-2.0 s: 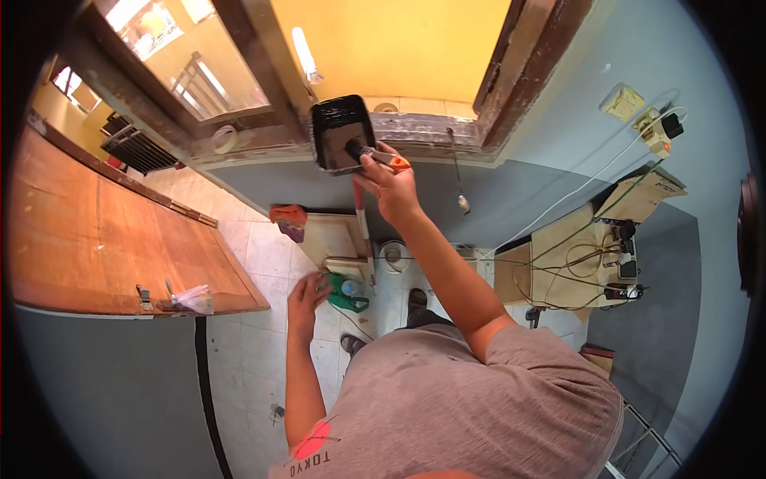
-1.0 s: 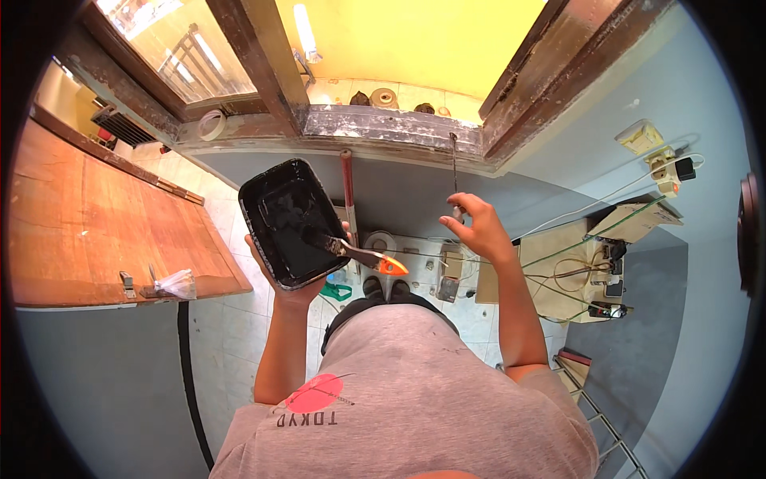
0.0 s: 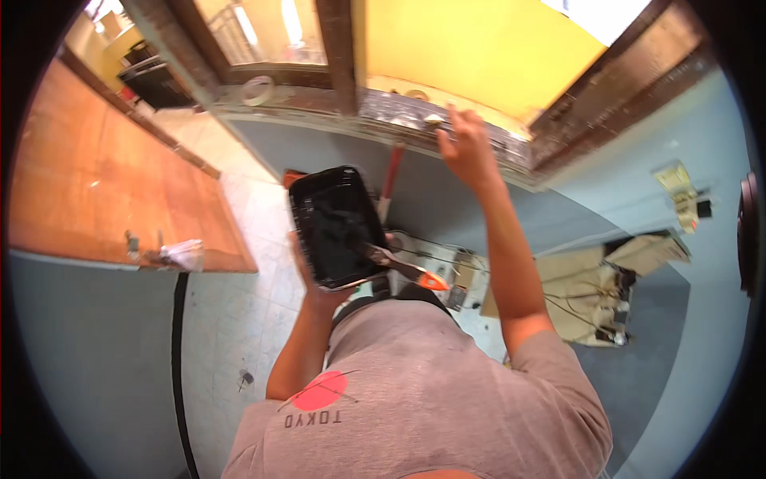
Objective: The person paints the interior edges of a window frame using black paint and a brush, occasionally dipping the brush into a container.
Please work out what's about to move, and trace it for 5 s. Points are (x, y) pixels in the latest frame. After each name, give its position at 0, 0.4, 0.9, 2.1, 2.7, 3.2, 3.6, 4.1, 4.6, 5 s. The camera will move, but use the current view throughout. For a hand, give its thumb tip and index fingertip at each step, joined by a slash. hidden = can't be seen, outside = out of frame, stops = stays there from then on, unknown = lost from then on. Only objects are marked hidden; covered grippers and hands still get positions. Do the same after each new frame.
black plastic paint container: (339, 228) (406, 209) (504, 216) (541, 228) (554, 215) (548, 220) (534, 217) (530, 227) stops
paintbrush with orange-tipped handle: (401, 266) (449, 254) (551, 219) (594, 229) (603, 302) (620, 302) (601, 298) (592, 245) (613, 252) (612, 253)
left hand: (289, 231)/(356, 200) (348, 203)/(417, 187) (447, 190)/(514, 199) (503, 195)/(550, 203) (525, 179)/(563, 195) (522, 188)/(559, 202) (506, 187)/(546, 197) (493, 204)/(534, 203) (491, 206)/(532, 206) (485, 204)/(528, 203)
right hand: (448, 133)/(454, 106) (476, 299)/(477, 238) (542, 226)/(556, 211) (594, 228)/(600, 227) (596, 317)/(609, 302) (620, 317)/(626, 299) (596, 311)/(609, 294) (607, 236)/(606, 236) (632, 239)/(630, 242) (629, 246)/(630, 244)

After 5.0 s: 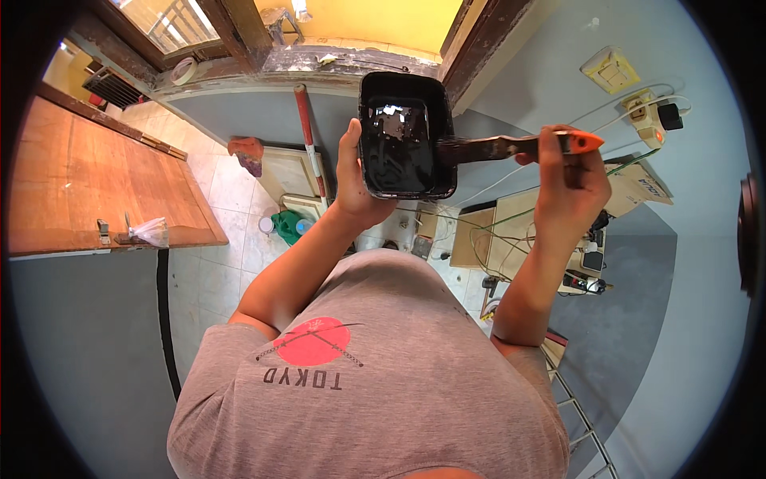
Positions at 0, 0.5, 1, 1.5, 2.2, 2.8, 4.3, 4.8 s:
black plastic paint container: (407, 135) (398, 120) (417, 111) (433, 90) (454, 36) (437, 43) hidden (426, 60)
paintbrush with orange-tipped handle: (517, 147) (493, 209) (536, 115) (577, 89) (588, 13) outside (607, 12) hidden
left hand: (348, 118)/(408, 112) (337, 100)/(406, 97) (344, 97)/(424, 90) (358, 71)/(445, 67) (359, 7)/(466, 11) (346, 20)/(439, 14) unknown
right hand: (540, 135)/(543, 135) (494, 229)/(512, 207) (587, 122)/(578, 112) (606, 108)/(609, 86) (635, 5)/(625, 1) outside (607, 27)/(624, 10) unknown

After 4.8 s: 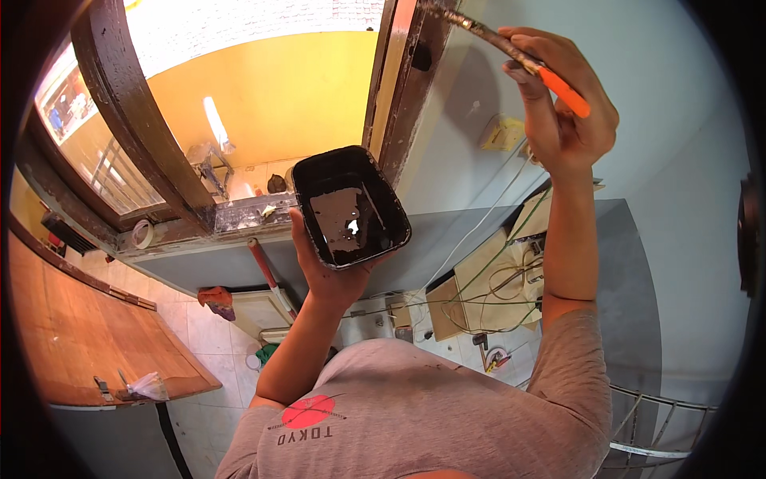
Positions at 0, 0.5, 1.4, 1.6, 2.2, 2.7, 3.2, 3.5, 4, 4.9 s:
black plastic paint container: (351, 207) (335, 210) (325, 218) (324, 219) (330, 221) (329, 221) (333, 222) (327, 222) (330, 219) (336, 218)
paintbrush with orange-tipped handle: (505, 48) (443, 141) (456, 81) (454, 109) outside (486, 35) outside outside hidden hidden
left hand: (289, 215)/(347, 182) (275, 219)/(331, 185) (264, 230)/(317, 196) (265, 229)/(318, 195) (272, 233)/(327, 198) (272, 228)/(329, 197) (275, 230)/(332, 199) (270, 231)/(322, 200) (271, 226)/(320, 197) (279, 224)/(331, 194)
right hand: (508, 59)/(514, 40) (448, 160)/(450, 146) (458, 98)/(462, 79) (461, 124)/(468, 102) outside (493, 43)/(503, 20) unknown

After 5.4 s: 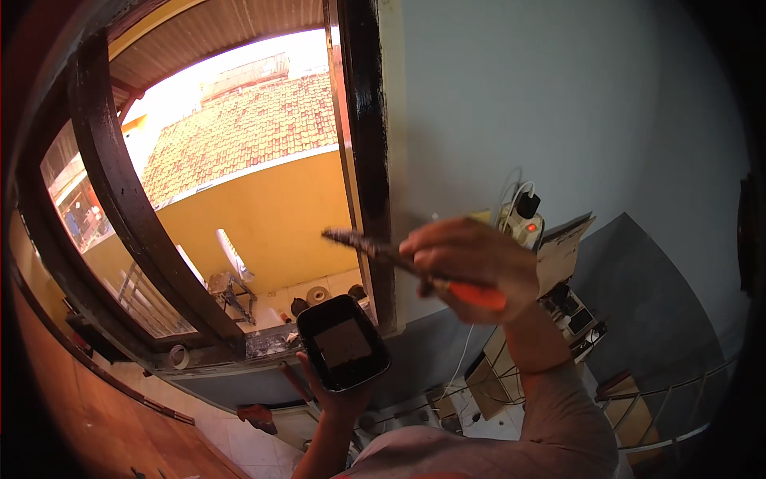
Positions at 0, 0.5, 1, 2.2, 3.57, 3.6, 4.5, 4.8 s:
black plastic paint container: (342, 342) (357, 373) hidden (346, 363) (348, 368) (349, 370) (357, 378) (360, 381)
paintbrush with orange-tipped handle: (413, 266) (428, 354) (418, 371) (401, 350) (391, 262) (393, 267) (399, 267) (406, 237)
left hand: (295, 359)/(337, 326) (310, 383)/(353, 356) unknown
right hand: (415, 282)/(421, 254) (440, 359)/(443, 340) (427, 376)/(427, 365) (408, 354)/(419, 342) (400, 289)/(394, 276) (401, 296)/(395, 283) (408, 289)/(404, 275) (409, 262)/(406, 253)

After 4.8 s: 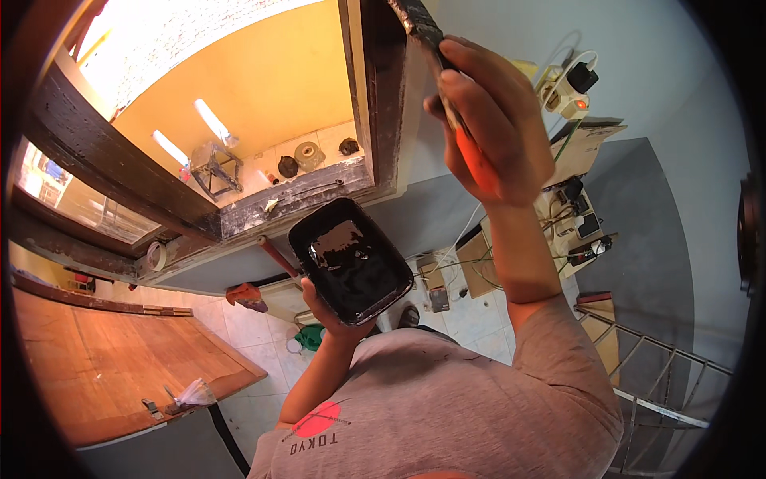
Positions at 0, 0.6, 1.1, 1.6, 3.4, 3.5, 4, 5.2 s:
black plastic paint container: (351, 261) (342, 266) (327, 266) (323, 263) (301, 257) (302, 257) (305, 264) (311, 270)
paintbrush with orange-tipped handle: (438, 60) (407, 88) (392, 79) (377, 55) (387, 22) (387, 21) (397, 4) outside
left hand: (296, 282)/(341, 240) (289, 283)/(334, 240) (278, 286)/(318, 242) (273, 280)/(316, 238) (252, 269)/(298, 234) (252, 270)/(299, 235) (255, 278)/(297, 242) (263, 285)/(307, 248)
right hand: (436, 101)/(440, 82) (392, 114)/(393, 101) (357, 103)/(363, 83) (348, 87)/(349, 61) (357, 51)/(361, 14) (359, 46)/(363, 10) (371, 34)/outside (359, 6)/outside

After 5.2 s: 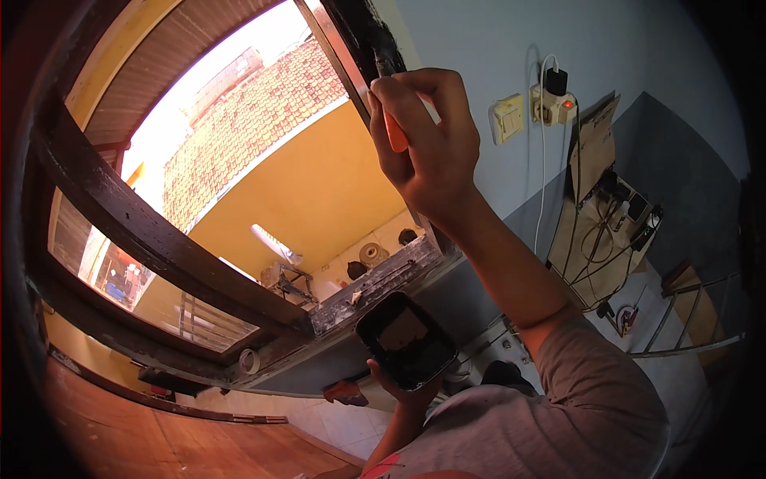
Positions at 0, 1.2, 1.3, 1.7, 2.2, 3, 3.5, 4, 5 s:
paintbrush with orange-tipped handle: (385, 84) (385, 61) (390, 70) (383, 58) (378, 51) (353, 29) (348, 11) (342, 9) outside
right hand: (379, 113)/(370, 87) (378, 94)/(371, 69) (381, 95)/(375, 72) (378, 91)/(364, 61) (372, 79)/(358, 51) (350, 75)/(335, 49) (347, 59)/(327, 32) (345, 55)/(323, 31) (332, 46)/(311, 21)

